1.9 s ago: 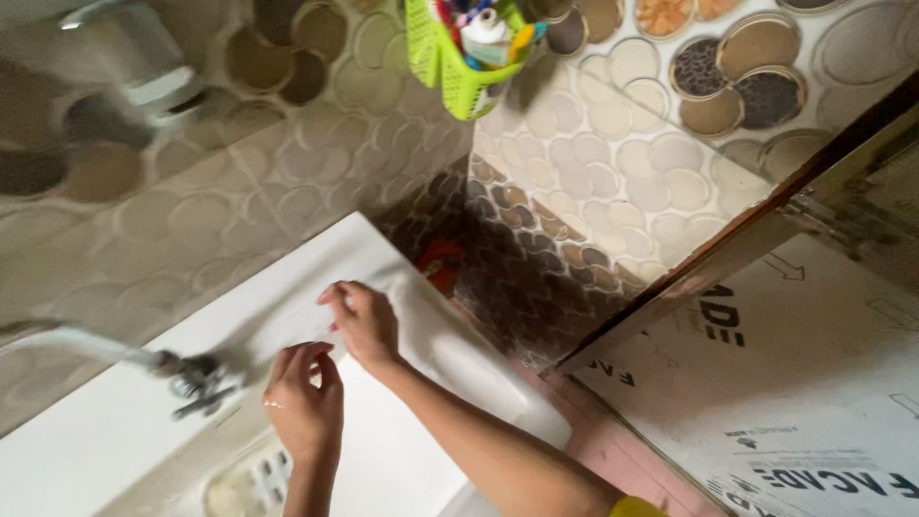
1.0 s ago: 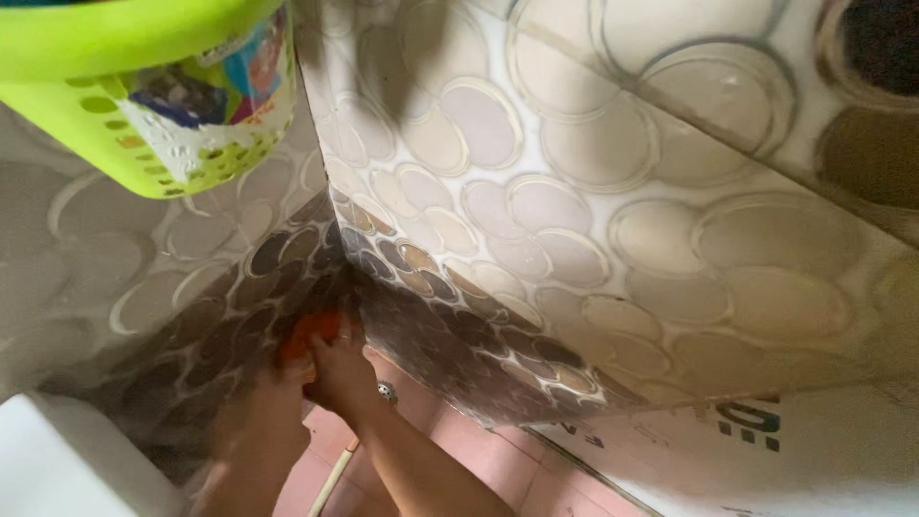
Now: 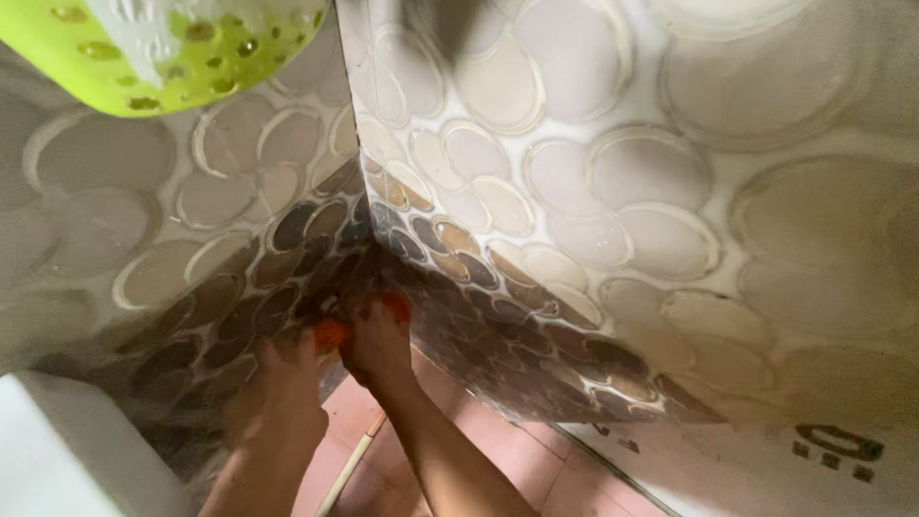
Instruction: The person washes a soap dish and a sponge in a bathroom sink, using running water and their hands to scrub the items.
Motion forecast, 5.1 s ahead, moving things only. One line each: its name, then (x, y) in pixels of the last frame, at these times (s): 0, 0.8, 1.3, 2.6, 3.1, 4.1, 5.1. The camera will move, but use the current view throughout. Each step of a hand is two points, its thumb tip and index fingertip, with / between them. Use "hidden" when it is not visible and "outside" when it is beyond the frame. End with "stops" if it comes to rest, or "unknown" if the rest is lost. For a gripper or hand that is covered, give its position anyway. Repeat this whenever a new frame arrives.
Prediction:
orange mesh scrubber: (359, 320) outside outside (451, 255) outside hidden hidden
left hand: (303, 413)/(303, 331) (356, 501)/(343, 407) (355, 510)/(355, 471) (361, 409)/(336, 320) (271, 449)/(202, 408) outside outside
right hand: (358, 338)/(356, 304) (444, 439)/(425, 449) (413, 448)/(425, 430) (419, 294)/(433, 257) (276, 418)/(258, 417) outside outside

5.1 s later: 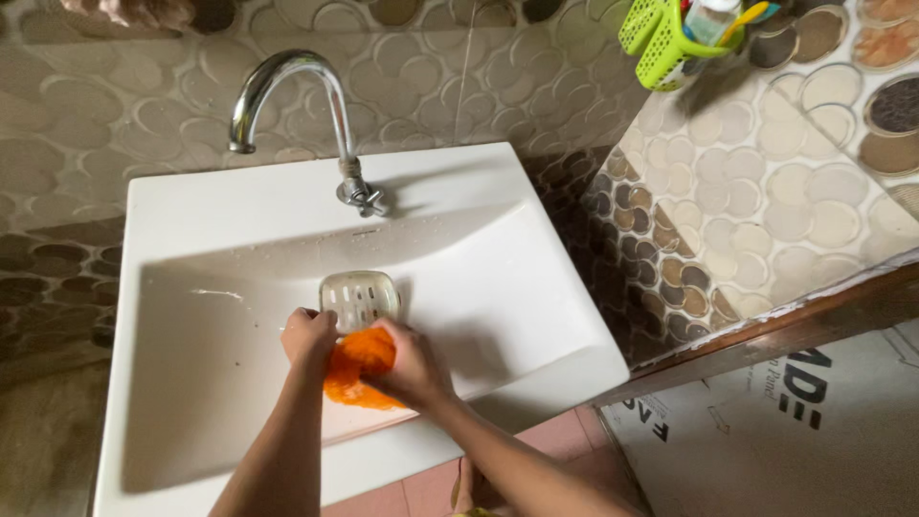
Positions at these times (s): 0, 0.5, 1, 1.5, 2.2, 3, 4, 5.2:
orange mesh scrubber: (359, 368) (397, 355) (406, 361) (411, 365) (425, 362) (417, 367) (424, 362) (424, 362)
clear slotted soap dish: (359, 300) (363, 307) (355, 317) (353, 324) (376, 315) (373, 324) hidden hidden
left hand: (332, 323)/(323, 326) (350, 337)/(340, 339) (352, 354)/(342, 355) (355, 358)/(344, 361) (362, 353)/(354, 350) (365, 355)/(349, 354) (377, 311)/(358, 302) (366, 349)/(359, 333)
right hand: (360, 373)/(370, 335) (405, 327)/(447, 317) (414, 330)/(455, 315) (419, 334)/(458, 323) (434, 322)/(471, 318) (417, 342)/(453, 282) (412, 277)/(419, 260) (404, 317)/(410, 307)

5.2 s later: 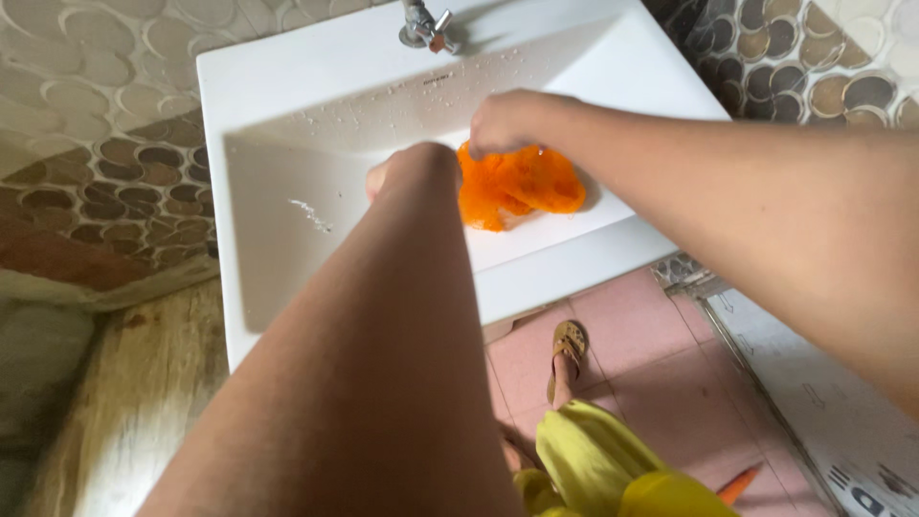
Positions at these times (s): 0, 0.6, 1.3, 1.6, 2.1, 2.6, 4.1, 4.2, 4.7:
orange mesh scrubber: (517, 182) (511, 156) (435, 109) (384, 155) (481, 103) (417, 144) (441, 112) (449, 120) outside
clear slotted soap dish: hidden (419, 170) (420, 200) (394, 224) (476, 192) (431, 207) (431, 180) (430, 155) (446, 114)
left hand: (444, 197)/(435, 187) (421, 200)/(402, 195) (437, 234)/(424, 213) (409, 231)/(373, 216) (469, 218)/(454, 182) (430, 223)/(415, 184) (411, 201)/(418, 163) (414, 168)/(420, 136) (446, 40)/(453, 32)
right hand: (479, 162)/(484, 155) (526, 238)/(499, 186) (433, 198)/(430, 147) (396, 207)/(393, 199) (491, 163)/(501, 129) (458, 171)/(454, 158) (442, 172)/(431, 140) (447, 164)/(435, 122) outside

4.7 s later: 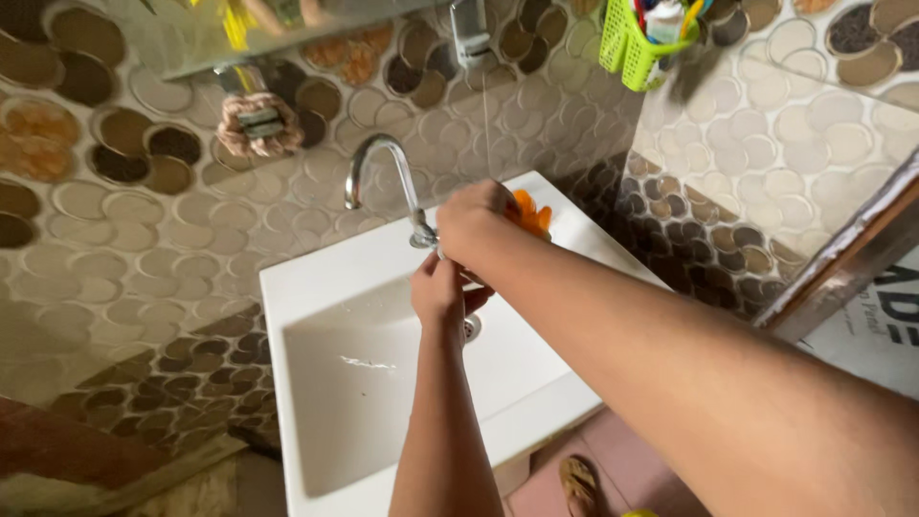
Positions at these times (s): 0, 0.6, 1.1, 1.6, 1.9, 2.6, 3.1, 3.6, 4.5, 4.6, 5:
orange mesh scrubber: (527, 215) (499, 218) (424, 239) (505, 267) (480, 223) (499, 280) (484, 304) (471, 321) (512, 273) (512, 262) (488, 290)
clear slotted soap dish: (452, 295) (466, 260) (420, 284) (450, 287) (460, 276) (439, 281) (448, 302) (438, 257) (463, 235) (465, 230) (456, 249)
left hand: (451, 257)/(454, 249) (425, 273)/(430, 269) (424, 286)/(401, 264) (441, 300)/(429, 269) (457, 291)/(439, 261) (429, 290)/(412, 259) (431, 315)/(416, 284) (429, 281)/(405, 259) (447, 253)/(435, 231) (450, 254)/(437, 229) (441, 256)/(432, 241)
right hand: (450, 236)/(448, 224) (500, 205)/(473, 206) (419, 271)/(409, 247) (437, 260)/(447, 252) (451, 263)/(457, 252) (425, 282)/(429, 274) (468, 305)/(462, 303) (440, 292)/(434, 281) (452, 251)/(448, 243) (454, 251)/(451, 244) (453, 250)/(455, 248)

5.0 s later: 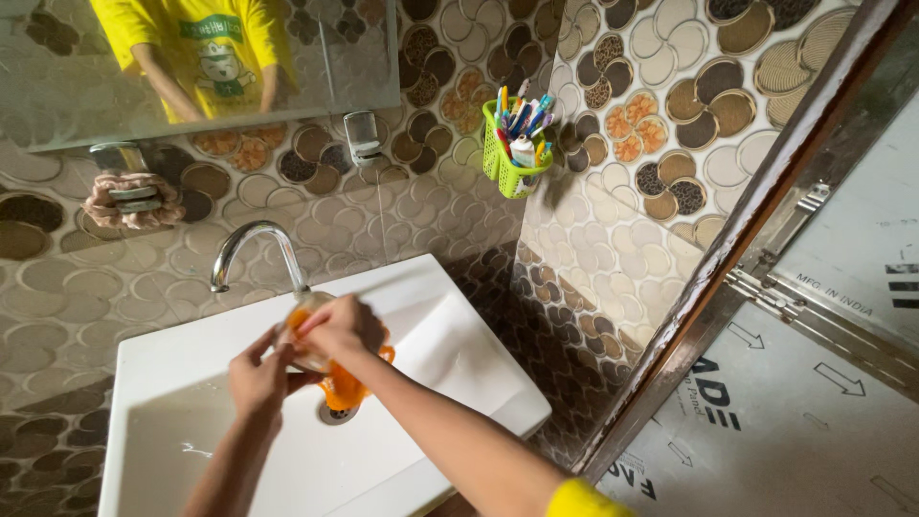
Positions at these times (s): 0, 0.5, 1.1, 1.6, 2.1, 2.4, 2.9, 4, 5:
orange mesh scrubber: (342, 373) (367, 335) (359, 321) (336, 374) (337, 360) (322, 373) (347, 385) (380, 335) (373, 408)
clear slotted soap dish: (310, 333) (325, 339) (294, 325) (296, 323) (298, 305) (295, 324) (298, 333) (297, 354) (241, 397)
left hand: (290, 342)/(287, 325) (305, 352)/(299, 328) (274, 350)/(263, 325) (277, 354)/(267, 330) (261, 339)/(257, 314) (272, 355)/(271, 317) (261, 369)/(262, 328) (269, 379)/(268, 340) (190, 397)/(194, 395)
right hand: (308, 334)/(311, 331) (332, 311)/(343, 298) (284, 347)/(282, 335) (306, 348)/(297, 343) (267, 326)/(259, 319) (284, 324)/(286, 319) (278, 351)/(272, 343) (320, 331)/(308, 330) (350, 369)/(354, 362)

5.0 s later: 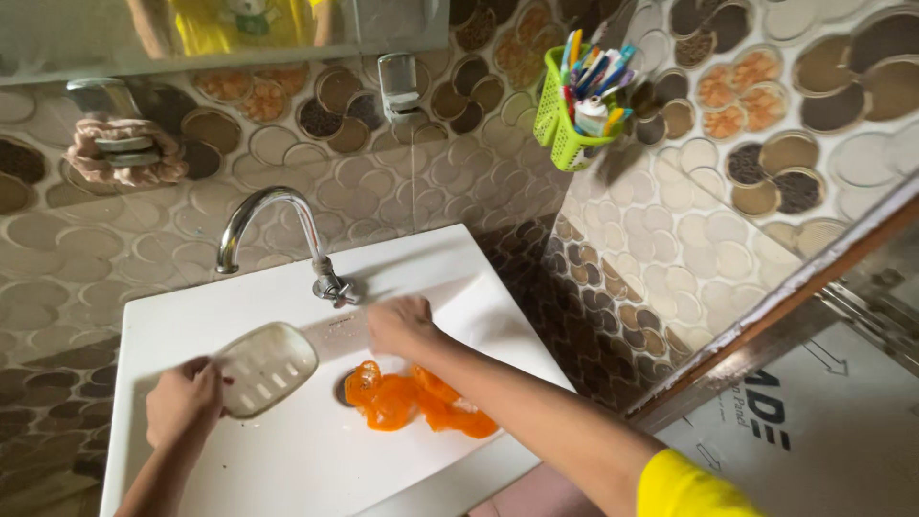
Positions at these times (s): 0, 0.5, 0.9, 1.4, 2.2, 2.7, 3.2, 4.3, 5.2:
clear slotted soap dish: (264, 369) (278, 337) (310, 341) (305, 340) (239, 357) (277, 344) (281, 307) (317, 338) (336, 394)
left hand: (209, 368)/(214, 363) (240, 324)/(249, 332) (285, 320)/(281, 330) (290, 307)/(284, 321) (202, 342)/(216, 350) (255, 298)/(250, 311) (259, 312)/(273, 280) (327, 308)/(312, 315) (315, 385)/(328, 392)
right hand: (381, 345)/(385, 337) (333, 289)/(337, 280) (341, 293)/(366, 283) (391, 333)/(389, 339) (236, 322)/(234, 325) (269, 292)/(279, 300) (264, 343)/(253, 324) (331, 282)/(319, 272) (408, 419)/(406, 394)

